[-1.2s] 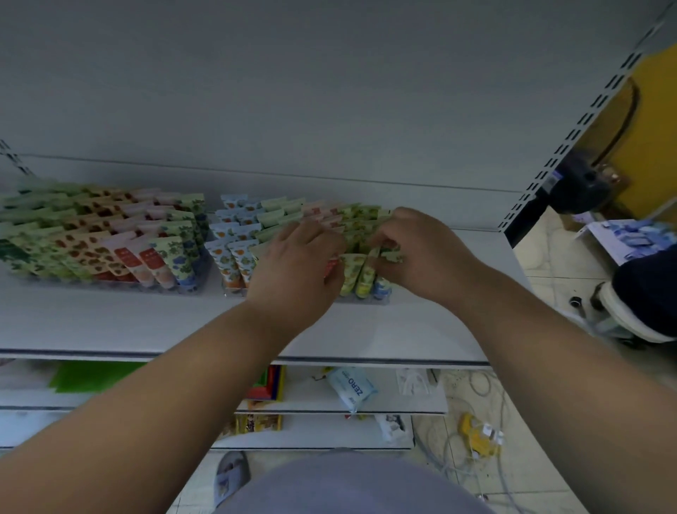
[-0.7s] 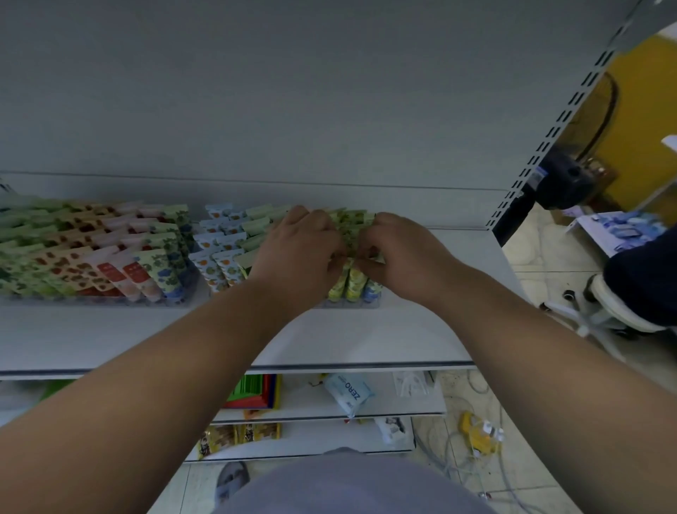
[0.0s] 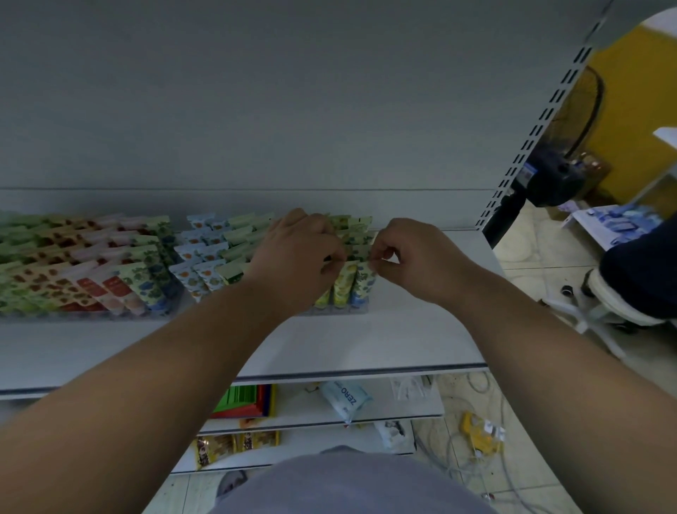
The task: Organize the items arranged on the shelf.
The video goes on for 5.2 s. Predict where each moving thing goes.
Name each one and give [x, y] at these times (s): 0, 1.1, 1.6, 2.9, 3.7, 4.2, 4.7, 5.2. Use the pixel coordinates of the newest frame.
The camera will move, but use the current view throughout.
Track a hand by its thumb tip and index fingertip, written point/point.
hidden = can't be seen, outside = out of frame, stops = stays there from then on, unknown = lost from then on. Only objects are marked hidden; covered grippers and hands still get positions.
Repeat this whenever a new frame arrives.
green and blue hand cream tube: [363, 284] hidden hidden hidden hidden hidden [341, 296] [341, 296]
left hand: [336, 261]/[339, 261] [269, 267]/[273, 262] [268, 268]/[272, 257] [212, 265]/[224, 265] [188, 268]/[202, 262] [188, 259]/[201, 247] [224, 241]/[236, 247] [230, 241]/[234, 244]
right hand: [371, 264]/[373, 262] [303, 263]/[307, 262] [300, 265]/[311, 259] [255, 266]/[262, 263] [228, 269]/[228, 255] [227, 263]/[240, 255] [259, 239]/[263, 239] [261, 241]/[267, 239]

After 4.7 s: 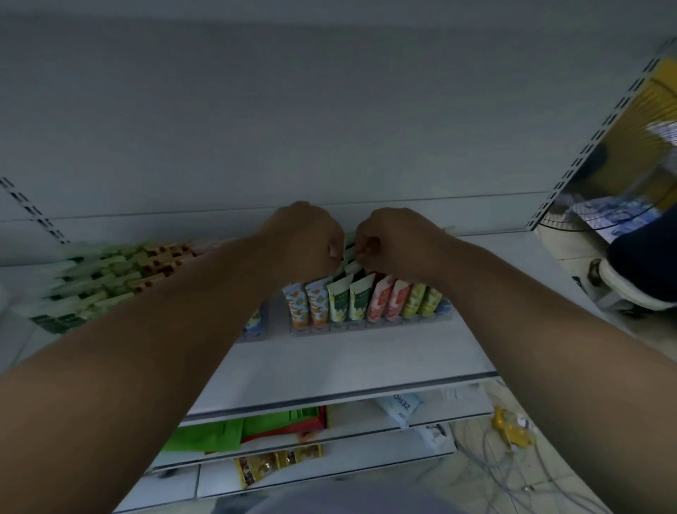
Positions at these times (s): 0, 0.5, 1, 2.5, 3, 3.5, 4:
left hand: [334, 259]/[335, 264] [332, 258]/[332, 261] [327, 261]/[323, 263] outside/[213, 473] [263, 308]/[268, 300] [285, 253]/[293, 243] [286, 261]/[292, 255]
right hand: [361, 255]/[362, 254] [362, 256]/[366, 254] [365, 252]/[370, 248] [288, 464]/[305, 442] [322, 273]/[326, 275] [325, 266]/[318, 262] [324, 260]/[331, 261]

